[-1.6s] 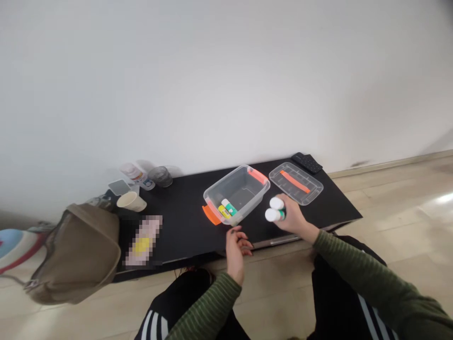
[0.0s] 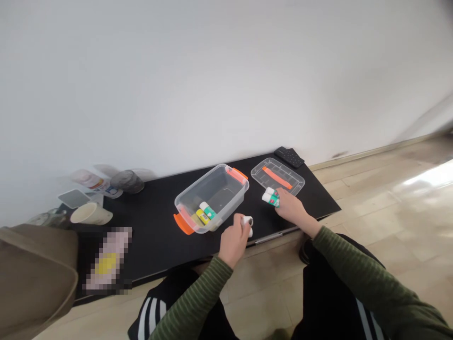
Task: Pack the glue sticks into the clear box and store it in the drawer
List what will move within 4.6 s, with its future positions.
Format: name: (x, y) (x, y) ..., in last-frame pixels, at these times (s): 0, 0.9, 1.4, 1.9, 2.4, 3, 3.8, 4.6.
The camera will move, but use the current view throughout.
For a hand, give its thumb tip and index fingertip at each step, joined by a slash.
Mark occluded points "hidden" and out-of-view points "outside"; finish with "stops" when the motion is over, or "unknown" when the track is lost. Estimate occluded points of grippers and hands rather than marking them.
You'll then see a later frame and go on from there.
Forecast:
green and white glue stick: (275, 195) (266, 193) (266, 193) (269, 192) stops
green and white glue stick: (207, 211) (207, 211) (207, 211) (207, 211) (211, 203) (216, 190) (251, 222) (265, 218)
yellow glue stick: (202, 217) (202, 217) (202, 217) (202, 217) (205, 210) (209, 200) (251, 232) (264, 229)
white glue stick cap: (250, 231) (257, 201) (256, 207) stops
white glue stick cap: (248, 221) (252, 207) (254, 200) stops
white glue stick cap: (203, 206) (203, 206) (203, 206) (203, 206) (206, 198) (210, 186) (240, 218) (254, 215)
yellow glue stick cap: (199, 212) (199, 212) (199, 212) (199, 212) (200, 206) (200, 197) hidden hidden
left hand: (248, 221)/(245, 222) (259, 204)/(254, 195) (257, 218)/(256, 202) (234, 232)/(236, 225) (232, 234)/(231, 234) (230, 223)/(235, 223) (242, 215)/(243, 218) (253, 212)/(256, 219)
right hand: (279, 206)/(275, 195) (266, 206)/(266, 196) (266, 209)/(264, 194) (207, 209)/(207, 203) unknown

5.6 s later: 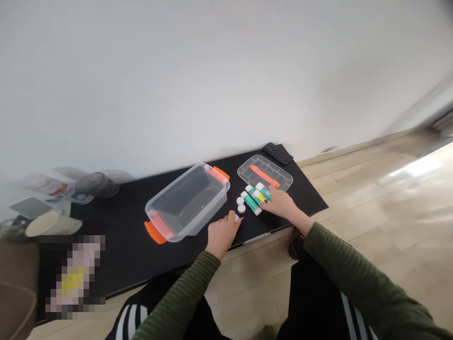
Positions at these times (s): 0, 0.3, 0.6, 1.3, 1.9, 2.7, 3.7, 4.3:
green and white glue stick: (265, 192) (259, 188) (256, 186) (252, 192) (251, 198) stops
yellow glue stick: (260, 196) (255, 191) (253, 191) (248, 197) (249, 201) (249, 201) (249, 201) (248, 197)
yellow glue stick cap: hidden hidden hidden hidden (231, 219) (223, 228) (226, 227) (230, 220)
left hand: (239, 220)/(232, 221) (237, 219)/(233, 216) (236, 217)/(232, 205) (237, 221)/(231, 207) (234, 224)/(230, 209) (174, 229)/(192, 275) (228, 212)/(228, 234) (232, 222)/(229, 218)
right hand: (263, 205)/(267, 193) (255, 198)/(261, 188) (250, 194)/(258, 185) (250, 199)/(253, 184) (250, 208)/(243, 202) (265, 287)/(274, 269) (253, 191)/(262, 209) (251, 200)/(255, 200)

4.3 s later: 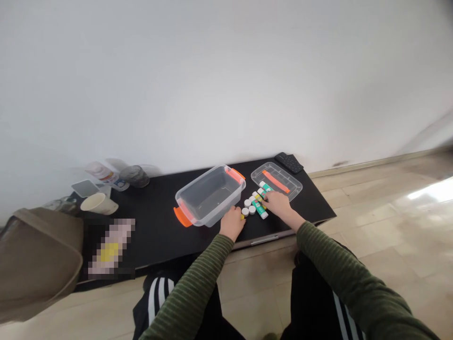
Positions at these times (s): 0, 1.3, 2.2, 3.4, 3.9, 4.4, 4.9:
green and white glue stick: (264, 195) (264, 195) (264, 195) (264, 195) (267, 197) (256, 193) (262, 204)
yellow glue stick: (260, 199) (256, 208) (258, 210) (260, 202) stops
white glue stick cap: (245, 212) (245, 212) (245, 212) (245, 212) (244, 213) (240, 201) (244, 203)
yellow glue stick cap: (242, 217) (239, 204) (247, 206) (255, 197) stops
left hand: (243, 220)/(241, 216) (239, 203)/(239, 205) (250, 210)/(250, 206) (244, 219)/(244, 215) (243, 218)/(243, 215) (238, 202)/(240, 201) (243, 203)/(244, 201)
right hand: (262, 202)/(266, 203) (262, 214)/(258, 208) (265, 219)/(261, 215) (265, 202)/(267, 201) (272, 193)/(274, 192) (264, 201)/(262, 196) (267, 211)/(262, 204)

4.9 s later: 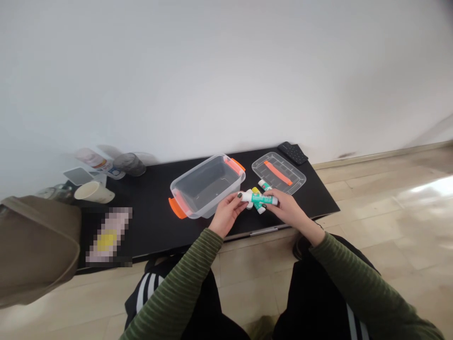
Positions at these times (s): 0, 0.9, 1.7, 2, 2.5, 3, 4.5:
green and white glue stick: (267, 187) (267, 187) (267, 187) (267, 187) (266, 187) (266, 189) (262, 207)
white glue stick cap: (243, 195) (248, 198) (256, 185) stops
left hand: (242, 195)/(244, 194) (250, 199)/(250, 195) (248, 210)/(251, 203) (247, 210)/(248, 206) (246, 209)/(248, 206) (244, 211)/(246, 207) (249, 201)/(247, 199)
right hand: (268, 205)/(263, 197) (263, 206)/(259, 205) (264, 196)/(268, 192) (263, 196)/(267, 193) (270, 194)/(272, 191) (267, 195)/(269, 193) (268, 211)/(260, 202)

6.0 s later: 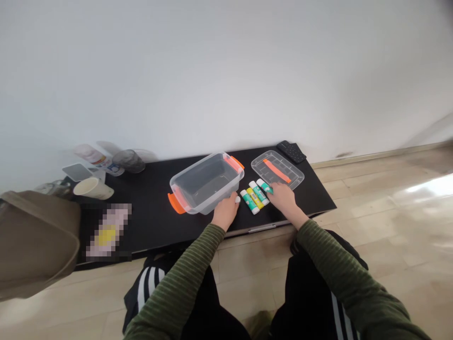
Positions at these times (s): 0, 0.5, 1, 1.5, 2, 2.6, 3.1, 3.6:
green and white glue stick: (250, 202) (250, 202) (245, 201) (253, 195) (256, 204) (257, 204) (258, 207) (244, 210)
left hand: (238, 203)/(237, 198) (239, 205)/(237, 201) (241, 206)/(239, 202) (241, 195)/(241, 197) (243, 195)/(244, 195) (245, 197)/(247, 197) (249, 201)/(250, 199) (241, 208)/(240, 193)
right hand: (270, 192)/(271, 190) (261, 193)/(261, 191) (250, 207)/(251, 202) (257, 202)/(259, 198) (261, 211)/(258, 202) (262, 211)/(259, 202) (262, 215)/(257, 205) (248, 219)/(244, 208)

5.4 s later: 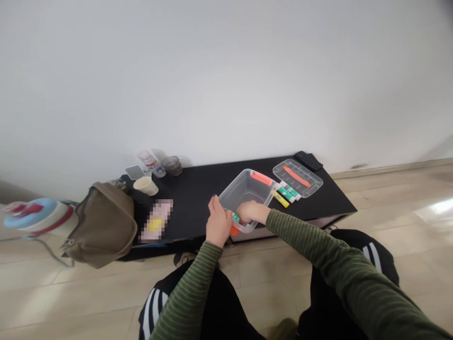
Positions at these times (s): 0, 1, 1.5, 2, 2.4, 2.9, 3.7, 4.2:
green and white glue stick: (286, 194) (286, 194) (286, 194) (286, 194) (286, 194) (282, 195) (276, 197) (287, 192)
yellow glue stick: (281, 199) (278, 198) (280, 174) (242, 208) (247, 214) stops
white glue stick cap: (277, 187) (277, 187) (277, 187) (277, 187) (277, 187) (274, 188) (269, 191) (283, 183)
yellow glue stick cap: (275, 194) (273, 193) (277, 168) (238, 207) (241, 210) stops
right hand: (238, 222)/(237, 218) (279, 202)/(281, 200) (281, 183)/(281, 180) (245, 211)/(245, 207) (249, 211)/(247, 211) (275, 184)/(269, 182) (279, 203)/(281, 201) (287, 197)/(287, 201)

